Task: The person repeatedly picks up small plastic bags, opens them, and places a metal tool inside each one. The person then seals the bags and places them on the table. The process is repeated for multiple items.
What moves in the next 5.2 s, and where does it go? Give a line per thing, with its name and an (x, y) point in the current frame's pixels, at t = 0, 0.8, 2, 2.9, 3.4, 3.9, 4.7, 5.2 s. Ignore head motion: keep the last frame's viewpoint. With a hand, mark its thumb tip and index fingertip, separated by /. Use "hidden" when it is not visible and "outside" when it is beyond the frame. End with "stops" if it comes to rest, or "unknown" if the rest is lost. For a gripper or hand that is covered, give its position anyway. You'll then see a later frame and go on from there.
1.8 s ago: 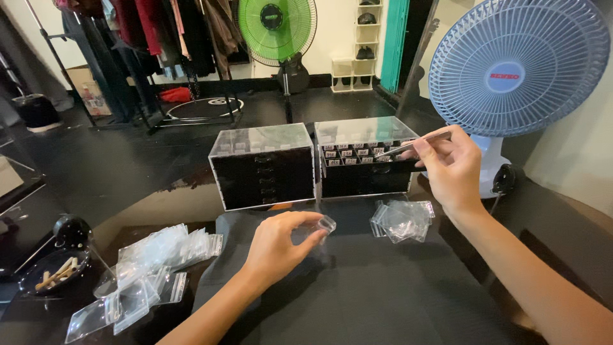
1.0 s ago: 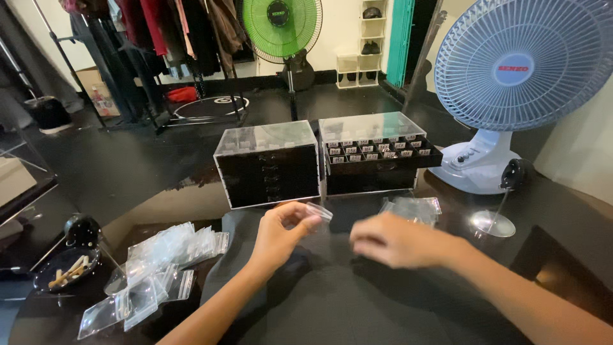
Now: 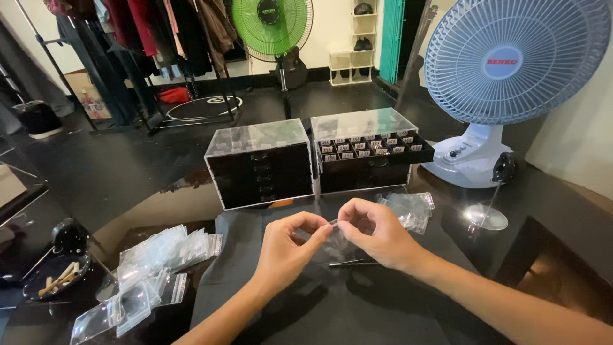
small clear zip bag: hidden hidden hidden (236, 204) (322, 236) (324, 244) (336, 236) (328, 233)
left hand: (329, 227)/(329, 235) (325, 221)/(327, 228) (180, 223)/(177, 222) (231, 195)/(235, 190) (323, 224)/(322, 212) (326, 235)/(333, 230) (334, 238)/(329, 233) (334, 249)/(332, 217)
right hand: (340, 222)/(342, 230) (336, 219)/(342, 223) (367, 225)/(360, 205) (344, 232)/(337, 224) (336, 224)/(332, 225) (332, 237)/(329, 247) (345, 228)/(342, 235) (336, 235)/(338, 236)

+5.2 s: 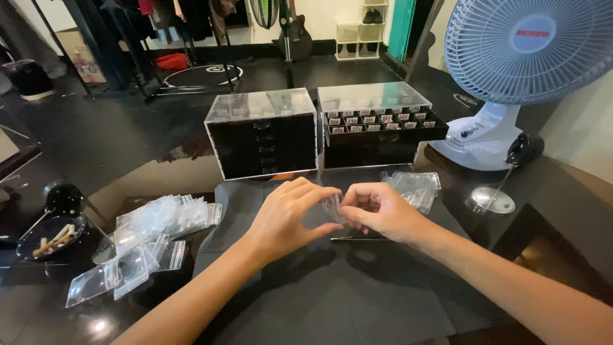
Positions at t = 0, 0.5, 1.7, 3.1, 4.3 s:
metal tweezers: (362, 240) (357, 238) (436, 113) (375, 204) (363, 241)
small clear zip bag: (332, 210) (310, 200) (312, 206) (313, 201) (340, 227)
left hand: (337, 227)/(338, 193) (321, 210)/(320, 187) (324, 213)/(323, 192) (325, 205)/(317, 187) (337, 209)/(331, 220)
right hand: (340, 212)/(341, 214) (361, 236)/(364, 229) (423, 118)/(425, 118) (358, 194)/(357, 194) (347, 207)/(352, 216)

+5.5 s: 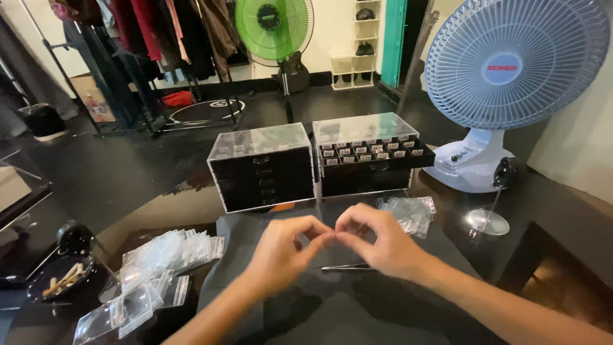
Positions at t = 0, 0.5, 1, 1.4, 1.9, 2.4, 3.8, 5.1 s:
metal tweezers: (352, 267) (352, 267) (352, 267) (352, 267) (352, 267) (352, 267) (352, 267) (412, 142)
small clear zip bag: (333, 248) (391, 223) hidden hidden hidden hidden hidden hidden
small clear zip bag: hidden hidden hidden (328, 255) (335, 256) (335, 260) (333, 251) (306, 229)
left hand: (332, 237)/(332, 241) (193, 222)/(183, 225) (196, 222)/(191, 219) (330, 242)/(325, 234) (334, 245)/(338, 238) (322, 242)/(336, 247) (346, 249)/(343, 232) (315, 234)/(311, 220)
right hand: (336, 237)/(338, 237) (391, 214)/(385, 210) (369, 224)/(366, 213) (337, 244)/(334, 250) (338, 244)/(340, 249) (333, 244)/(343, 252) (342, 241)/(342, 249) (411, 144)/(415, 146)

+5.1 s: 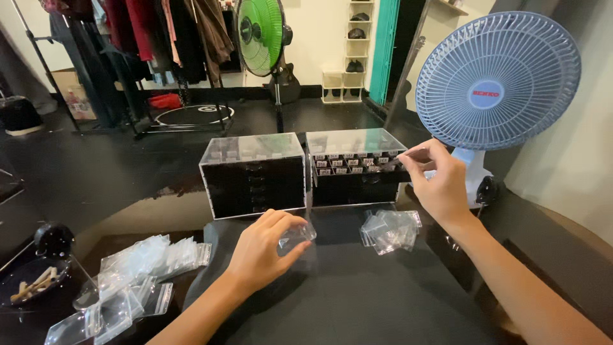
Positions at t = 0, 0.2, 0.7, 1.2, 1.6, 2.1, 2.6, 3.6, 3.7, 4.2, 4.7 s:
metal tweezers: (406, 156) (404, 159) (408, 158) (405, 159) (408, 156) (349, 209) (351, 233) (354, 280) stops
small clear zip bag: (298, 237) (299, 239) (299, 240) (300, 241) (300, 240) (310, 244) (298, 241) (327, 250) (326, 251) (326, 251) (326, 256)
left hand: (307, 242)/(304, 228) (308, 244)/(304, 230) (310, 246)/(306, 231) (312, 248)/(306, 233) (312, 248)/(307, 230) (320, 251)/(316, 231) (306, 230)/(303, 228) (328, 245)/(324, 254) (328, 245)/(322, 256) (324, 245)/(325, 248) (330, 249)/(326, 254)
right hand: (403, 158)/(407, 160) (402, 159)/(405, 161) (406, 156)/(408, 159) (402, 158)/(406, 160) (409, 151)/(417, 156) (351, 205)/(357, 205) (341, 275)/(329, 264) (331, 243)/(331, 247) stops

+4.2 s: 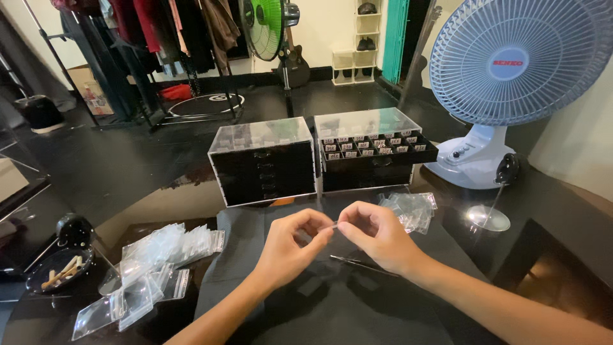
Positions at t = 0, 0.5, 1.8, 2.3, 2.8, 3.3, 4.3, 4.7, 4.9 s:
small clear zip bag: hidden hidden hidden hidden (231, 193) (320, 253) (335, 252) (332, 239) (329, 242)
left hand: (332, 231)/(333, 233) (337, 234)/(333, 239) (176, 240)/(175, 229) (176, 218)/(183, 228) (220, 176)/(231, 171) (322, 226)/(330, 224) (312, 233)/(328, 244) (343, 252)/(333, 233) (336, 243)/(328, 235)
right hand: (340, 225)/(341, 231) (338, 227)/(341, 232) (372, 219)/(367, 202) (368, 217)/(364, 204) (355, 219)/(350, 215) (334, 241)/(336, 254) (336, 244)/(344, 254) (340, 228)/(343, 239) (339, 231)/(340, 242)

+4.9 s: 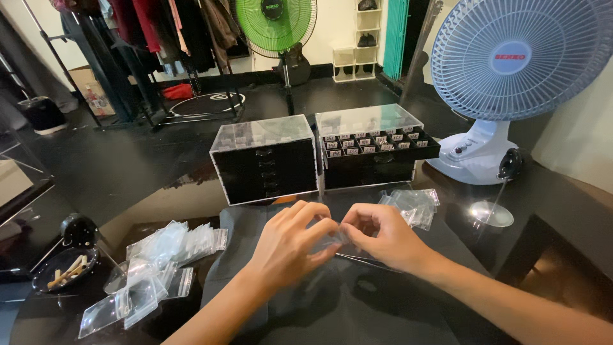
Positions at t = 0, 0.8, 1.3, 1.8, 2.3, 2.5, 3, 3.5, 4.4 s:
metal tweezers: (367, 263) (354, 260) (373, 192) (418, 138) (418, 136) (419, 134) (359, 193) (359, 214) (359, 249)
small clear zip bag: (332, 240) (304, 217) (302, 214) (305, 220) (307, 223) (309, 223) (322, 225) (320, 226) (338, 235)
left hand: (339, 240)/(331, 233) (310, 222)/(306, 207) (310, 222)/(303, 203) (314, 227)/(307, 209) (315, 228)/(310, 211) (316, 228)/(311, 210) (328, 235)/(320, 211) (318, 219)/(311, 212) (335, 228)/(334, 233)
right hand: (341, 228)/(343, 239) (356, 262)/(355, 259) (369, 192)/(364, 184) (411, 140)/(410, 138) (408, 139)/(411, 137) (412, 135)/(416, 135) (354, 194)/(360, 195) (354, 239)/(347, 232) (340, 225)/(344, 232)

